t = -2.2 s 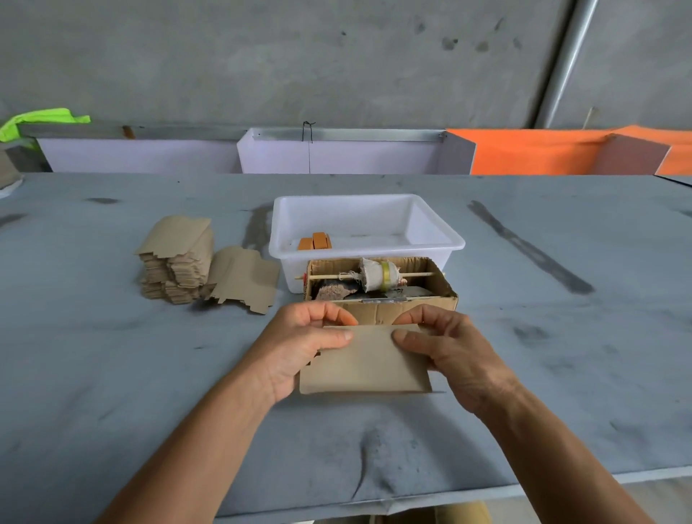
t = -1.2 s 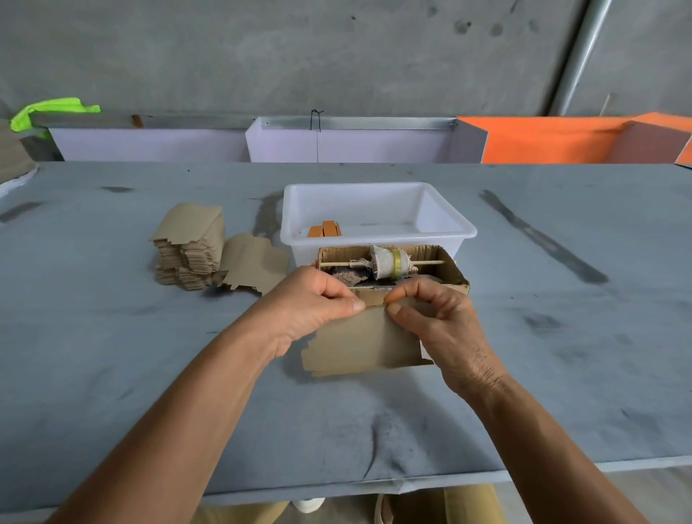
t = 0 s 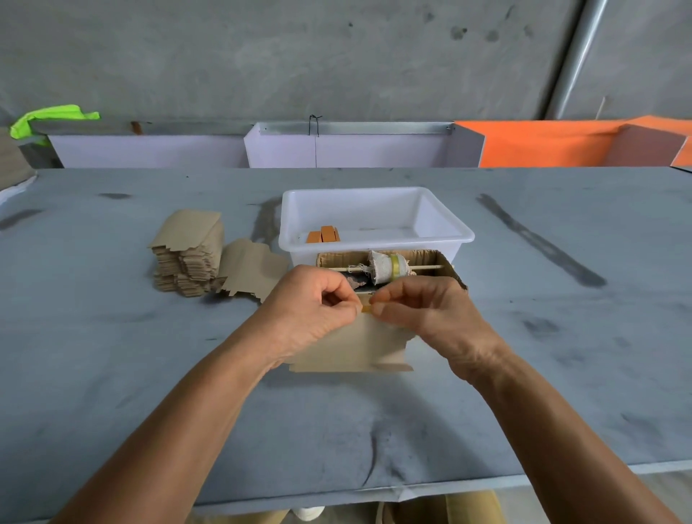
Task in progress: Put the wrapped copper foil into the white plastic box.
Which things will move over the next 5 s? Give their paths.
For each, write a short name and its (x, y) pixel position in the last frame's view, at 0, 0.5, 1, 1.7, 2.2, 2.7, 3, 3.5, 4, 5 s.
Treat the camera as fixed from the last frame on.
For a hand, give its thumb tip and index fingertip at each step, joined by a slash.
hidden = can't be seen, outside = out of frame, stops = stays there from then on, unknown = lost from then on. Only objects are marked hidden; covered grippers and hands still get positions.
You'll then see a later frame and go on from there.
copper foil sheet with brown paper backing: (353, 341) (353, 354) (361, 343) (368, 352) (372, 339) (381, 298) (392, 276) (376, 274) (375, 266) (368, 273)
left hand: (358, 307)/(361, 313) (345, 321)/(358, 319) (331, 311)/(341, 303) (337, 325)/(326, 307) (343, 326)/(346, 297) (344, 295)/(352, 273) (332, 302)/(351, 271) (350, 273)/(348, 284) (350, 272)/(349, 275) (362, 278)/(341, 266)
right hand: (369, 310)/(372, 309) (376, 327)/(373, 324) (389, 320)/(388, 319) (394, 327)/(386, 318) (406, 319)/(401, 306) (414, 309)/(405, 298) (416, 289)/(410, 293) (412, 277)/(407, 282) (408, 279)/(406, 282) (400, 290)/(424, 263)

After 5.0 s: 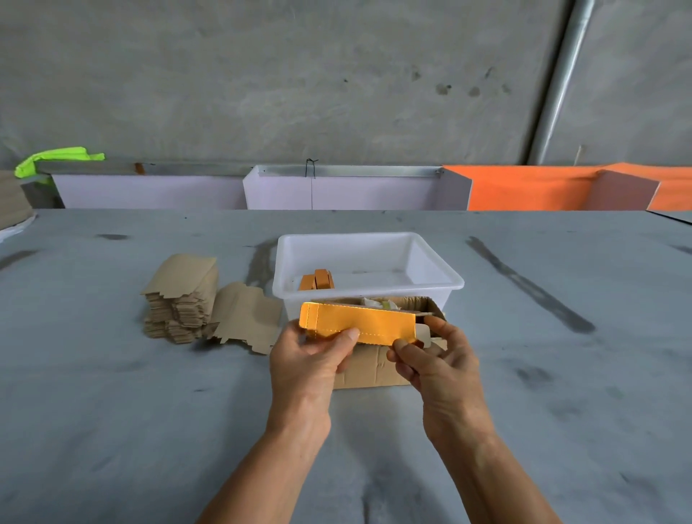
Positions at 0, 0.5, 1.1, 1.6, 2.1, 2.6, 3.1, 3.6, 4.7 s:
copper foil sheet with brown paper backing: (360, 324) (365, 333) (370, 343) (377, 342) (397, 351) (387, 360) (380, 362) (377, 359) (372, 367)
left hand: (354, 330)/(333, 318) (364, 341)/(345, 325) (335, 337)/(347, 336) (342, 347)/(348, 338) (378, 370)/(368, 353) (383, 377)/(381, 376) (374, 388)/(371, 356) (369, 383)/(376, 358) (370, 376)/(364, 376)
right hand: (391, 342)/(415, 313) (369, 345)/(385, 349) (408, 352)/(395, 353) (415, 350)/(411, 351) (401, 347)/(394, 343) (395, 365)/(381, 362) (381, 381)/(366, 374) (372, 377)/(371, 385) (387, 381)/(389, 381)

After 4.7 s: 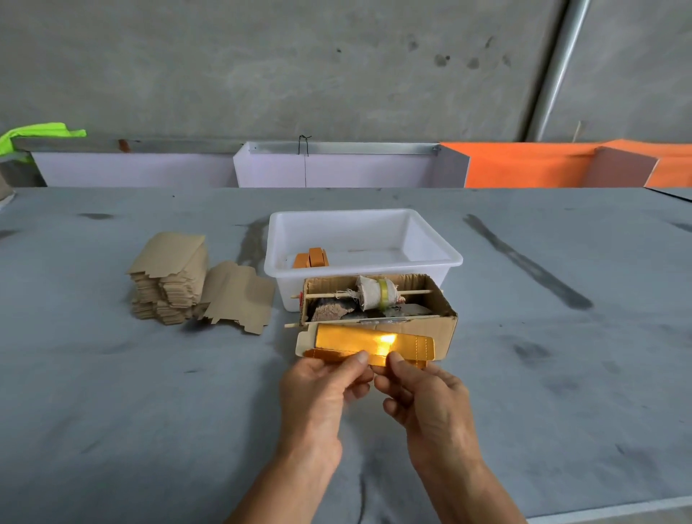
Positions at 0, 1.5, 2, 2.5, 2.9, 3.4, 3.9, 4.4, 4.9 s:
copper foil sheet with brown paper backing: (369, 346) (366, 351) (368, 355) (369, 356) (372, 355) (369, 341) (369, 342) (355, 352) (351, 354)
left hand: (366, 355)/(360, 355) (362, 360)/(356, 358) (364, 365)/(358, 365) (365, 364)/(361, 365) (368, 362)/(364, 363) (362, 346)/(359, 343) (364, 349)/(359, 346) (353, 360)/(346, 361) (351, 362)/(345, 360)
right hand: (384, 359)/(385, 360) (392, 305)/(396, 299) (388, 305)/(401, 292) (388, 304)/(394, 295) (387, 307)/(387, 299) (397, 309)/(393, 296) (394, 316)/(402, 308) (388, 334)/(399, 332) (397, 342)/(400, 334)

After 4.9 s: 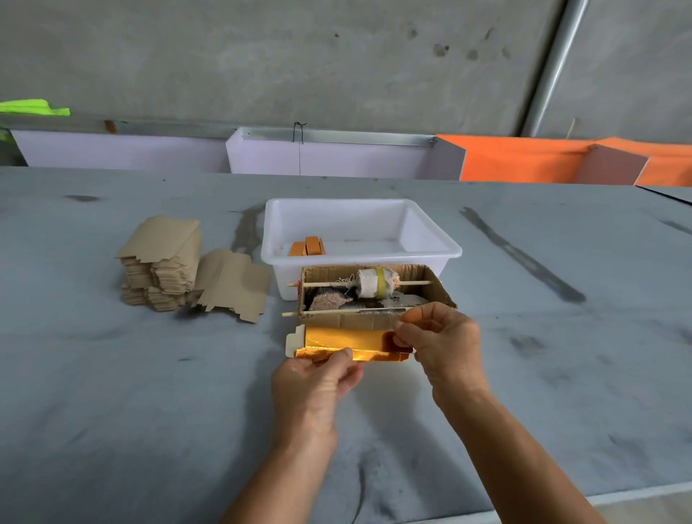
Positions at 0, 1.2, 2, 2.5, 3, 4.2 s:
copper foil sheet with brown paper backing: (350, 344) (343, 357) (347, 361) (340, 364) (342, 354) (384, 365)
left hand: (350, 352)/(345, 349) (349, 351)/(348, 346) (353, 343)/(342, 335) (342, 346)/(328, 348) (344, 338)/(335, 346) (375, 362)/(362, 361)
right hand: (396, 332)/(400, 324) (354, 355)/(360, 347) (353, 358)/(355, 353) (336, 370)/(355, 353) (345, 368)/(373, 360) (377, 354)/(386, 357)

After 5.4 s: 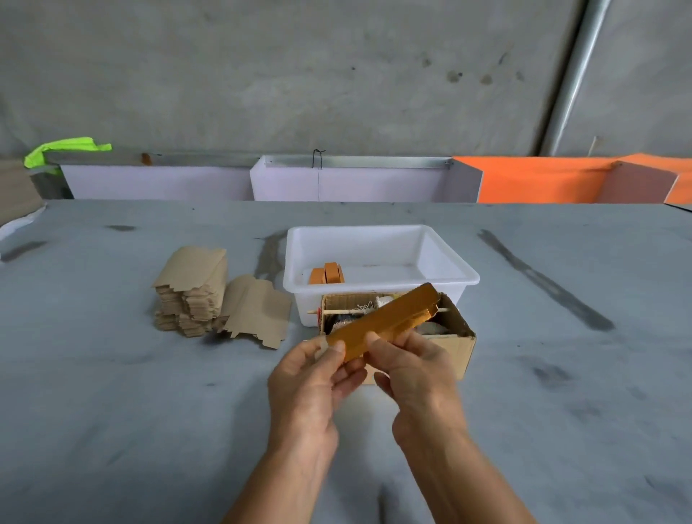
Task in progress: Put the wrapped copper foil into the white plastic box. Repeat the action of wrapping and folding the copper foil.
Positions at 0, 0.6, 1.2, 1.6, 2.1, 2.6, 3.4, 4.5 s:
copper foil sheet with brown paper backing: (381, 324) (330, 242) (338, 275) stops
copper foil sheet with brown paper backing: (257, 310) (257, 310) (257, 310) (262, 305) (263, 309) (324, 309) (389, 411) (397, 413)
left hand: (341, 343)/(342, 342) (311, 251)/(313, 275) (279, 248)/(289, 245) (207, 253)/(222, 259) (202, 270)/(215, 275) (266, 271)/(264, 265) (356, 414)/(354, 411) (372, 433)/(358, 439)
right hand: (365, 336)/(365, 338) (343, 252)/(333, 239) (298, 244)/(294, 244) (253, 332)/(252, 325) (257, 336)/(248, 336) (340, 295)/(335, 297) (434, 419)/(433, 420) (424, 436)/(441, 439)

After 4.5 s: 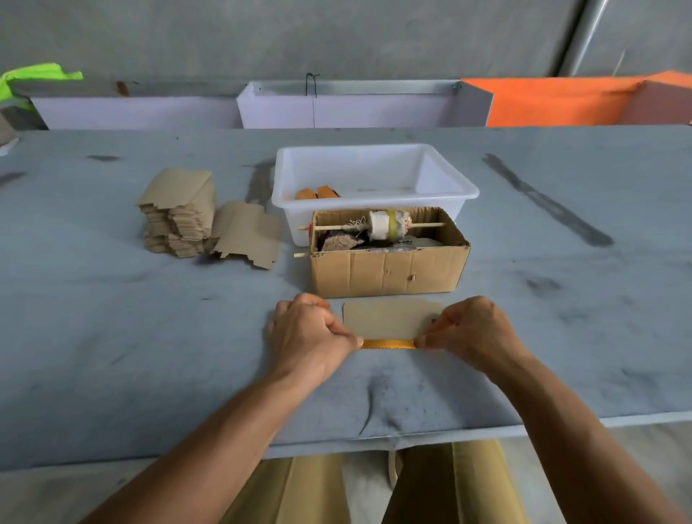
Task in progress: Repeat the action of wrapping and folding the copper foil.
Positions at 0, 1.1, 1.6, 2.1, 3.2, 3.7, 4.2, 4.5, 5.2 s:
copper foil sheet with brown paper backing: (389, 324) (394, 324) (388, 325) (392, 331) (382, 318) (386, 313) (379, 331) (379, 340) (371, 341)
left hand: (364, 338)/(350, 342) (350, 362)/(374, 350) (359, 309)/(355, 291) (367, 312)/(353, 294) (367, 296)/(373, 284) (364, 290)/(377, 283) (363, 297)/(373, 302) (390, 309)/(372, 311) (374, 306)/(378, 307)
right hand: (414, 340)/(429, 341) (445, 357)/(422, 361) (417, 310)/(417, 294) (414, 317)/(420, 296) (402, 294)/(401, 290) (406, 293)/(402, 286) (406, 305)/(394, 305) (386, 301)/(392, 315) (389, 305)/(389, 303)

